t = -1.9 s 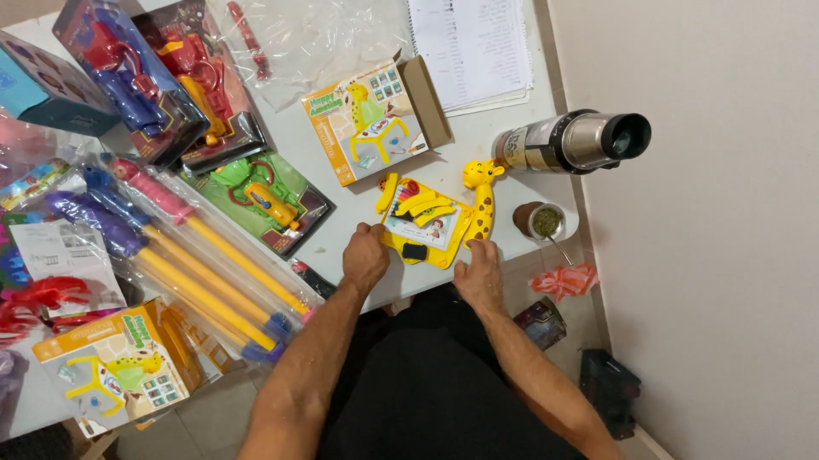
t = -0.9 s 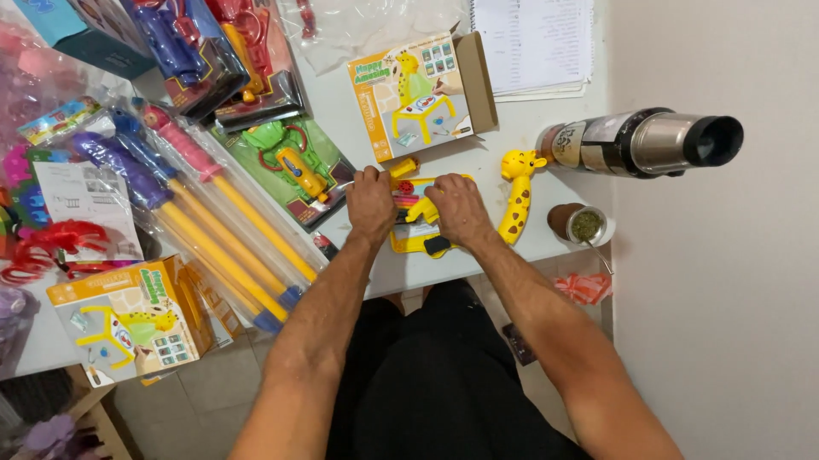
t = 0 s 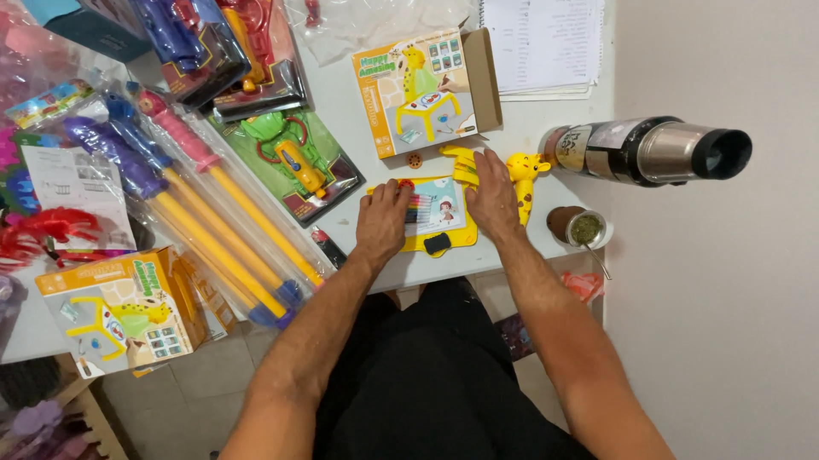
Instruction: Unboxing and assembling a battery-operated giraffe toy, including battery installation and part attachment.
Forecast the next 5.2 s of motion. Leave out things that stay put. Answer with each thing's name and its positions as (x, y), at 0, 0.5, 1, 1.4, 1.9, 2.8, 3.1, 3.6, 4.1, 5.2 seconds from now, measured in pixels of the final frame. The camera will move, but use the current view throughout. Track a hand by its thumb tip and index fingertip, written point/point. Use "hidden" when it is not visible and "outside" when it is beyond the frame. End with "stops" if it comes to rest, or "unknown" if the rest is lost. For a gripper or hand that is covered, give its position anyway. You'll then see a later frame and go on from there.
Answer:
pack of colored markers: (416, 210) (416, 210) (424, 213) (422, 211) (418, 195) (399, 121) (399, 121) (399, 121) hidden hidden
light blue Painter booklet: (435, 208) (435, 208) (435, 208) (435, 208) (435, 208) (435, 208) (443, 209) (450, 214) (396, 121) (411, 89)
left hand: (396, 213)/(409, 189) (397, 222)/(415, 194) (396, 222)/(416, 195) (398, 218)/(414, 193) (409, 203)/(412, 187) (405, 213)/(411, 199) (406, 209)/(407, 199) (420, 220)/(419, 212) (363, 137)/(351, 125) (431, 230)/(426, 212)
right hand: (471, 190)/(476, 155) (449, 235)/(464, 211) (439, 233)/(469, 209) (446, 229)/(471, 208) (447, 224)/(469, 207) (448, 242)/(462, 212) (447, 251)/(461, 213) (447, 251)/(462, 218) (464, 255)/(464, 230) (438, 236)/(439, 223)

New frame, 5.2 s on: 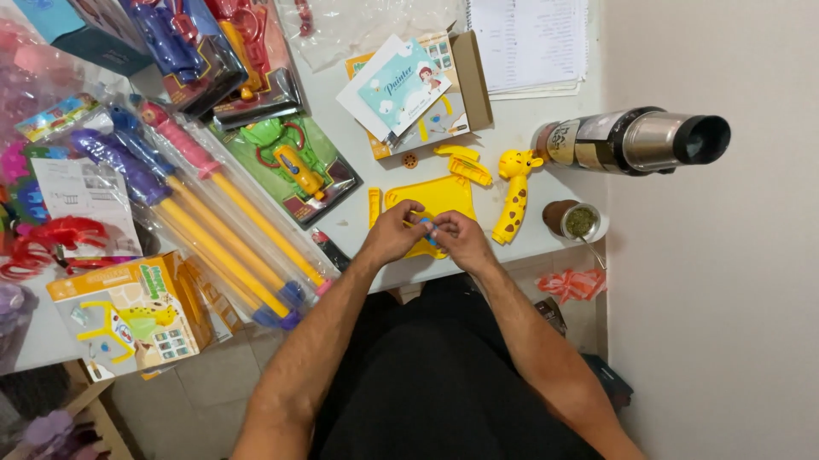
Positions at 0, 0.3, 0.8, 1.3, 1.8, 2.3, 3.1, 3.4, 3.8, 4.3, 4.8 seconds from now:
yellow plastic tabletop tray: (431, 211) (431, 211) (431, 225) (419, 268) (409, 270) (412, 277) (393, 401) (381, 399) (389, 334) (407, 315) (415, 262)
curved yellow leg: (470, 174) (470, 174) (470, 174) (470, 174) (470, 174) (469, 176) (466, 292) (470, 300) (465, 300) (460, 303) (369, 294)
blue and black eraser: (426, 227) (396, 172) (376, 173) stops
left hand: (427, 226)/(422, 209) (392, 182)/(382, 176) (405, 239)/(391, 228) (381, 235)/(389, 230) (407, 255)/(408, 242) (395, 271)/(394, 229) (396, 341)/(409, 298) (389, 340)/(398, 290) (393, 333)/(396, 290) (393, 323)/(399, 312) (361, 263)/(360, 258)
right hand: (434, 232)/(435, 219) (467, 223)/(476, 203) (464, 231)/(474, 218) (458, 256)/(457, 259) (463, 200)/(465, 182) (464, 191)/(477, 185) (438, 308)/(468, 310) (450, 316)/(463, 320) (450, 321)/(460, 319) (443, 319)/(448, 322) (488, 259)/(536, 215)

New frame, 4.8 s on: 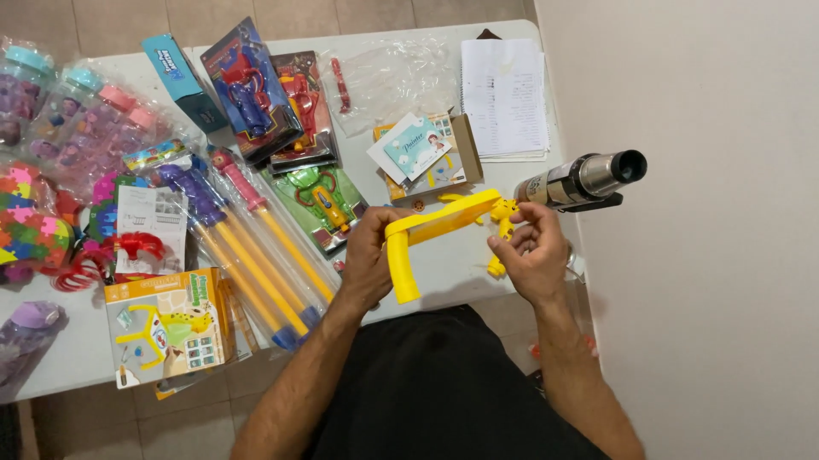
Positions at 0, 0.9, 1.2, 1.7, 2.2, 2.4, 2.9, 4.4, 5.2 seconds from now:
yellow plastic tabletop tray: (444, 217) (372, 272) (378, 256) (413, 257) (429, 281) (418, 268) (429, 202) (427, 290) (414, 265)
curved yellow leg: (402, 266) (347, 328) (352, 322) (394, 329) (406, 346) (392, 316) (421, 278) (371, 308) (372, 325)
curved yellow leg: (463, 210) (463, 210) (458, 212) (465, 215) (432, 230) (471, 184) (516, 254) (411, 220) (418, 227)
small green slide disc: hidden hidden (462, 217) (470, 220) (454, 255) (448, 268) hidden hidden hidden
left hand: (402, 227)/(402, 224) (352, 263)/(346, 257) (359, 249)/(355, 244) (399, 246)/(396, 238) (413, 262)/(414, 244) (406, 254)/(410, 241) (422, 219)/(425, 208) (407, 262)/(424, 238) (400, 242)/(410, 224)
right hand: (491, 239)/(523, 207) (449, 231)/(455, 218) (475, 225)/(471, 216) (446, 232)/(460, 181) (414, 236)/(417, 217) (449, 194)/(457, 175) (498, 262)/(513, 245) (411, 220)/(405, 204) (442, 230)/(471, 165)

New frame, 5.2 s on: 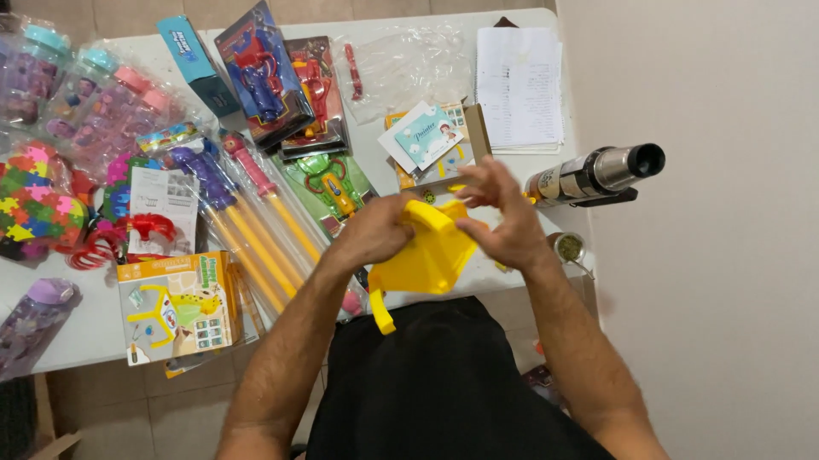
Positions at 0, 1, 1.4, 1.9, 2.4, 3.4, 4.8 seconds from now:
yellow plastic tabletop tray: (425, 253) (406, 224) (435, 227) (429, 239) (422, 254) (428, 264) (338, 273)
curved yellow leg: (381, 310) (414, 295) (487, 296) (471, 317) (456, 331) (468, 346) (396, 226)
curved yellow leg: (430, 215) (341, 232) (399, 296) (394, 311) (399, 322) (403, 329) (402, 318)
curved yellow leg: hidden (494, 195) (473, 205) (467, 179) (441, 181) (442, 186) (283, 334)
left hand: (412, 230)/(422, 212) (390, 247)/(369, 207) (383, 233)/(406, 197) (417, 236)/(415, 188) (412, 251)/(417, 196) (421, 258)/(421, 200) (302, 263)/(311, 254)
right hand: (455, 219)/(487, 153) (489, 207)/(486, 198) (465, 213)/(458, 205) (477, 179)/(474, 162) (456, 176)/(451, 168) (458, 183)/(453, 174) (405, 250)/(404, 242)

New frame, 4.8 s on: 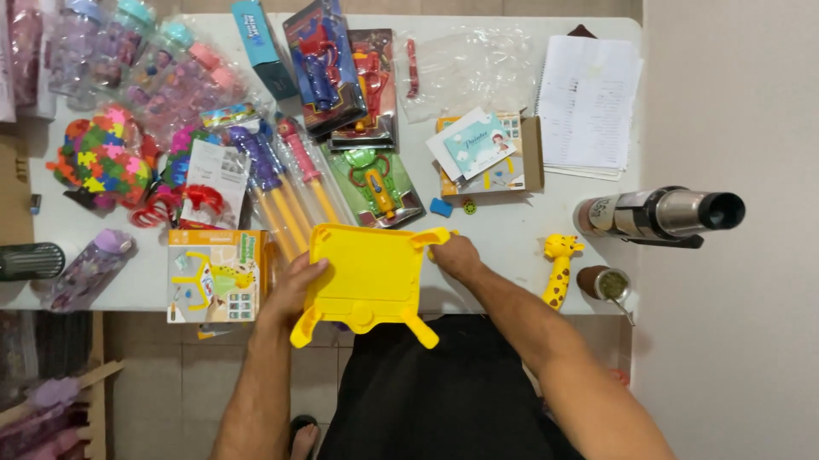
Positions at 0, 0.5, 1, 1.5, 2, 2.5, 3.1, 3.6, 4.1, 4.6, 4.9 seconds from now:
yellow plastic tabletop tray: (366, 275) (457, 264) (477, 275) (470, 276) (476, 245) (480, 244) (473, 271) (479, 270) (475, 259) stops
curved yellow leg: hidden (563, 167) (499, 197) (491, 218) (498, 238) (439, 305) hidden hidden hidden hidden hidden
curved yellow leg: (430, 238) (557, 263) (574, 293) (568, 286) (565, 289) (528, 298) hidden hidden hidden hidden hidden
curved yellow leg: (421, 331) (495, 351) (496, 378) (497, 372) (462, 310) hidden hidden hidden hidden hidden hidden
curved yellow leg: (305, 327) (383, 309) (403, 305) (414, 325) (393, 309) hidden hidden hidden hidden hidden hidden
left hand: (332, 261)/(342, 251) (431, 252)/(450, 207) (446, 258)/(476, 216) (441, 257)/(464, 215) (446, 238)/(462, 221) (463, 264)/(466, 271) (442, 284)/(454, 264) (453, 303)/(459, 259) (454, 281)/(445, 243) (459, 160)/(423, 150) (460, 153)/(432, 130)
right hand: (437, 256)/(437, 247) (537, 191)/(546, 159) (485, 208)/(470, 189) (481, 222)/(470, 206) (520, 248)/(481, 182) (543, 238)/(517, 234) (501, 287)/(503, 270) (508, 306)/(512, 259) (519, 298)/(537, 265) (530, 381)/(536, 367) (542, 390)/(546, 379)

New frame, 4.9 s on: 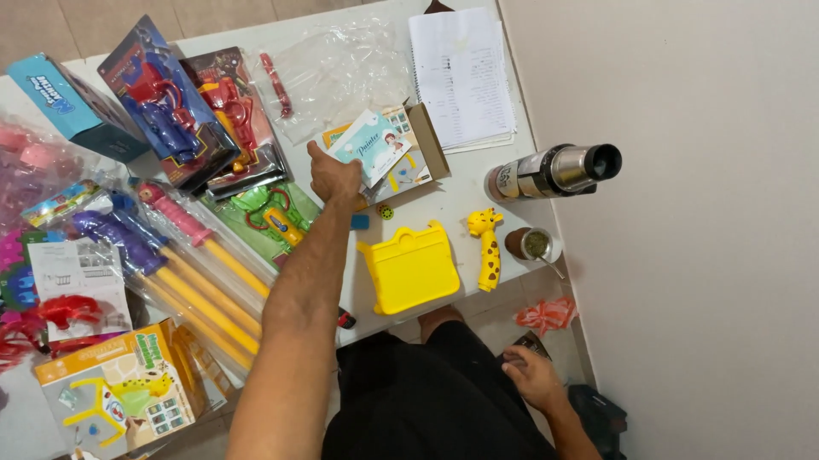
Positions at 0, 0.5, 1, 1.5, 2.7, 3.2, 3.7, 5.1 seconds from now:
yellow giraffe projector: (488, 248) (488, 248) (488, 248) (485, 239) (442, 249) (408, 254) (414, 266) outside
light blue Painter booklet: (371, 148) (357, 129) (377, 125) stops
left hand: (354, 163)/(316, 148) (324, 130)/(311, 108) (339, 145)/(332, 118) (355, 247)/(353, 236) (419, 336)/(405, 283) (389, 323)/(419, 295) (423, 345)/(404, 294) outside
right hand: (504, 365)/(505, 351) (512, 329)/(508, 315) (498, 302)/(497, 284) (477, 268)/(498, 238) (416, 289)/(425, 245) (408, 318)/(412, 266) (417, 327)/(430, 273) outside

